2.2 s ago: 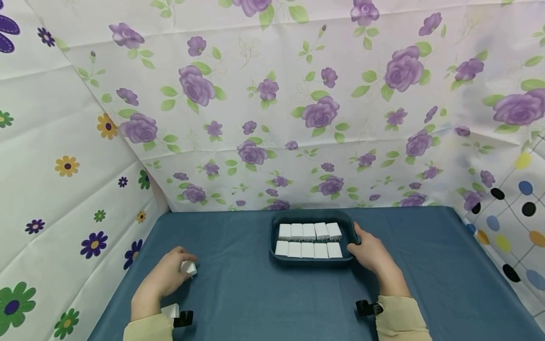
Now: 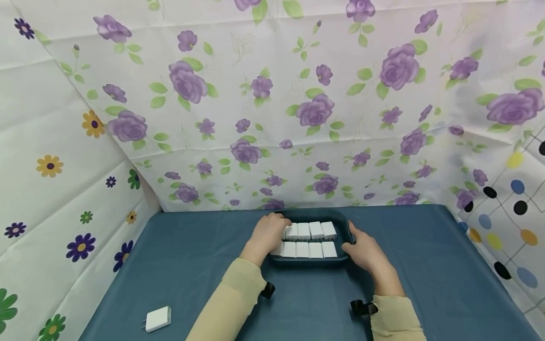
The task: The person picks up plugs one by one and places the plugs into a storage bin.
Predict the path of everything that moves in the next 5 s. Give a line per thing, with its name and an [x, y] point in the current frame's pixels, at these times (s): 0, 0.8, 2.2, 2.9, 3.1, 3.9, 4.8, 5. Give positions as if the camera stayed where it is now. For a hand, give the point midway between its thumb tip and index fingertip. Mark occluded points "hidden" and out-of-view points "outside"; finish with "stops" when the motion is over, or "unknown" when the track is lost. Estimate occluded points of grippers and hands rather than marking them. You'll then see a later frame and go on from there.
white charger plug: [158, 318] [158, 318] [158, 318] [158, 318] [158, 318] [162, 319] [217, 281] [242, 266]
left hand: [282, 227] [281, 226] [267, 229] [189, 286] [181, 301] [171, 313] [225, 274] [248, 260]

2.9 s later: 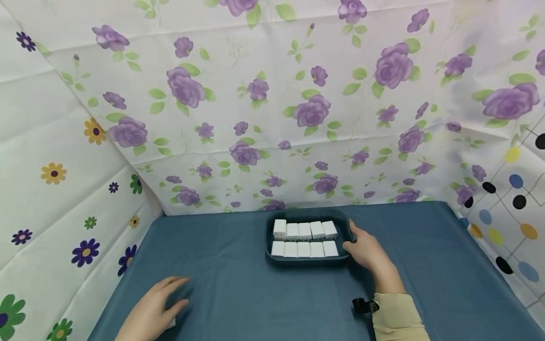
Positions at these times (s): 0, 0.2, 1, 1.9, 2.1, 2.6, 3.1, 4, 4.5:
white charger plug: [171, 322] [171, 322] [165, 320] [218, 280] [242, 265] [292, 228] stops
left hand: [192, 287] [185, 303] [175, 314] [227, 275] [249, 260] [293, 224] [292, 222] [294, 225] [284, 209]

